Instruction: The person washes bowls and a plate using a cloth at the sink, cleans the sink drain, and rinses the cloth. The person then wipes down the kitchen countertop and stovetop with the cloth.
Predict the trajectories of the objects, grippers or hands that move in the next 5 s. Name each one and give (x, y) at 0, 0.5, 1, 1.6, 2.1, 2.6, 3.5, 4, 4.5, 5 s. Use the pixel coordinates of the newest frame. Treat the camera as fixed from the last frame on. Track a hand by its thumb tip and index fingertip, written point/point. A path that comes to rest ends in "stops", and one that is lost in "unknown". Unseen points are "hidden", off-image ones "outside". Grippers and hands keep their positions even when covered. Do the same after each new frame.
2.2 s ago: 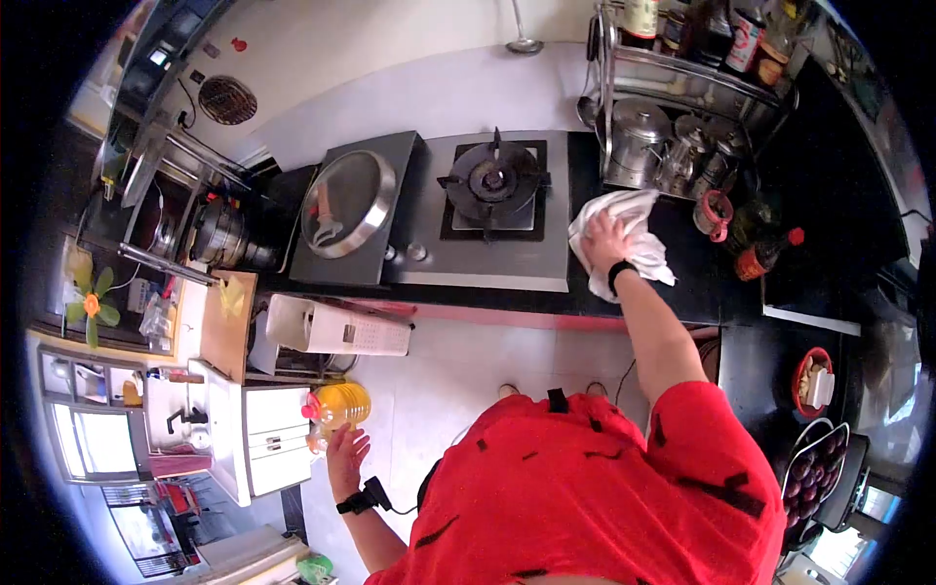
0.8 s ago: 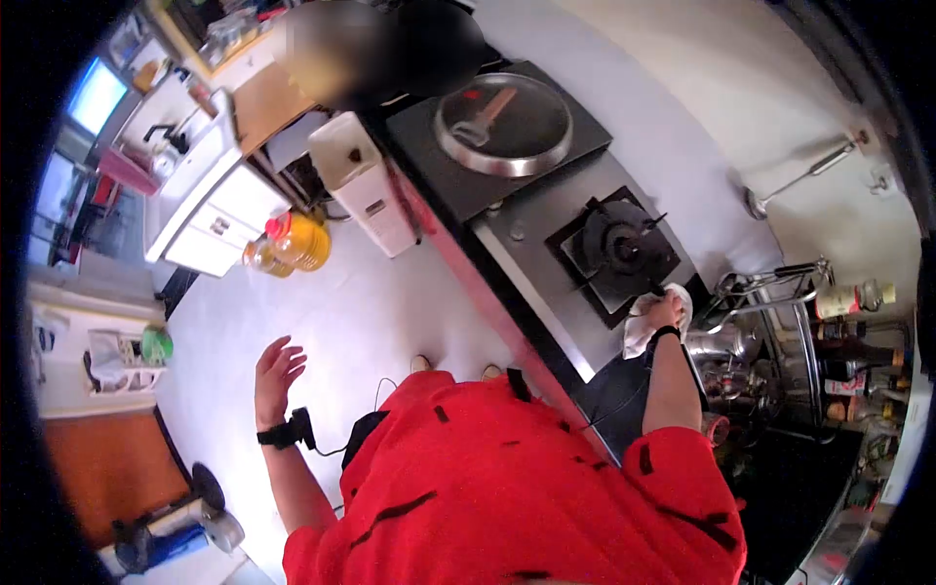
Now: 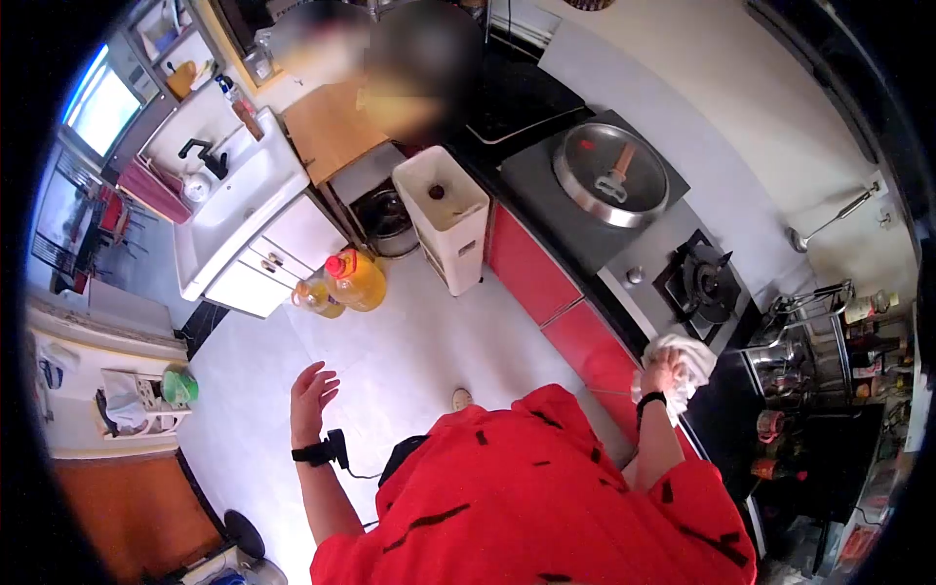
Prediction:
white cloth: (679, 366) (432, 272) (383, 175) (272, 104) (314, 130) (315, 134) (347, 104) (309, 126) (288, 140) (284, 130)
yellow cloth: (389, 111) (389, 111) (389, 111) (389, 111) (389, 111) (365, 75) (398, 119) (388, 119) (378, 125) (369, 122)
left hand: (323, 370)/(325, 359) (360, 301)/(362, 288) (387, 191)/(388, 177) (280, 100)/(280, 98) (328, 132)/(320, 122) (330, 136)/(326, 129) (370, 92)/(366, 86) (309, 123)/(308, 120) (287, 131)/(276, 134) (287, 121)/(272, 125)
right hand: (651, 356)/(662, 343) (487, 268)/(475, 253) (383, 197)/(369, 169) (404, 104)/(399, 93) (378, 123)/(378, 113) (366, 86)/(366, 75) (390, 138)/(384, 125) (378, 123)/(375, 120) (366, 126)/(363, 126) (355, 119)/(355, 119)

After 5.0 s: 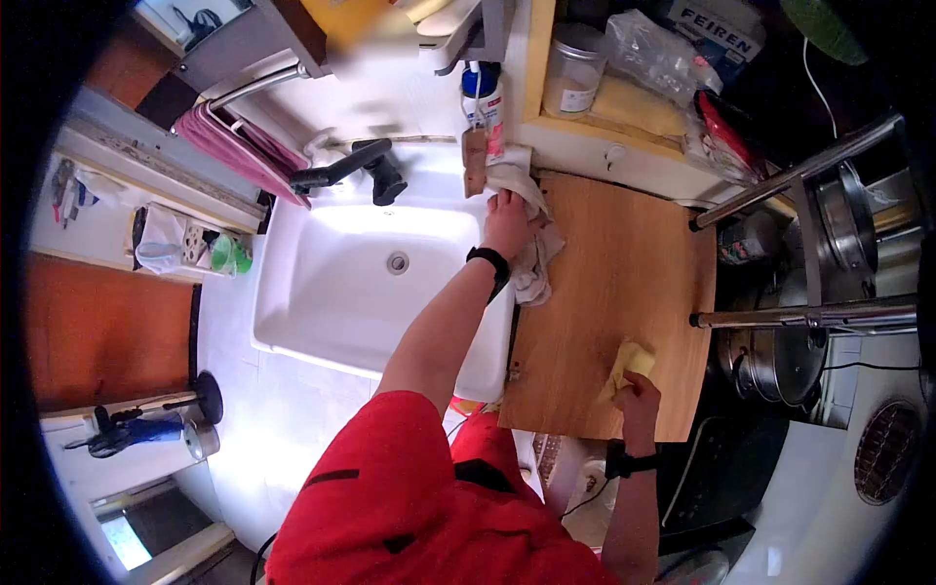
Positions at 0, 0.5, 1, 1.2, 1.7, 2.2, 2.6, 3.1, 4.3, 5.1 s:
white cloth: (526, 227) (472, 267) (525, 235) (550, 236) (571, 363) (647, 439) (691, 414) (686, 433) (757, 394) (770, 464)
yellow cloth: (629, 367) (654, 367) (624, 247) stops
left hand: (542, 217)/(516, 190) (459, 249)/(449, 234) (536, 231)/(529, 203) (556, 251)/(558, 225) (555, 391)/(571, 370) (672, 425)/(682, 420) (689, 421)/(706, 397) (673, 446)/(685, 436) (753, 415)/(760, 395) (781, 472)/(793, 448)
right hand: (619, 387)/(619, 370) (648, 366)/(650, 349) (631, 366)/(641, 342) (634, 427)/(643, 408) (626, 538)/(636, 530) outside outside outside outside outside

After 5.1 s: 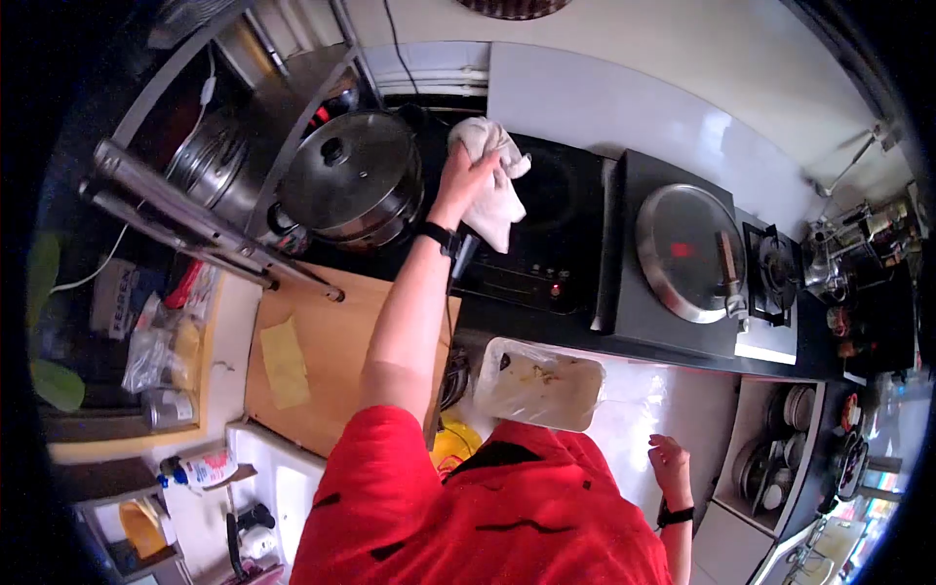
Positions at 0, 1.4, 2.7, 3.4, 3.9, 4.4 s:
white cloth: (491, 175) (499, 201) (516, 248) (460, 316) (566, 331) (517, 268)
left hand: (499, 158)/(478, 140) (502, 213)/(500, 189) (518, 271)/(514, 251) (472, 324)/(464, 303) (570, 352)/(587, 335) (503, 253)/(507, 231)
right hand: (653, 447)/(652, 435) (657, 466)/(656, 455) (689, 493)/(688, 483) (670, 468)/(669, 458) stops

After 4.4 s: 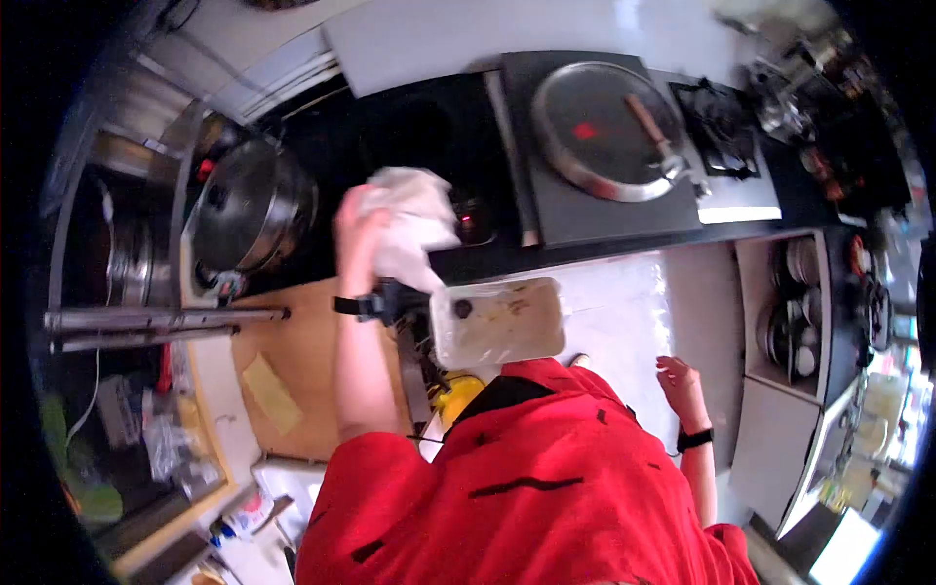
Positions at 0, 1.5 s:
white cloth: (409, 219) (788, 347)
left hand: (389, 212)/(385, 189) (822, 366)/(818, 337)
right hand: (662, 370)/(659, 356) (786, 321)/(758, 299)

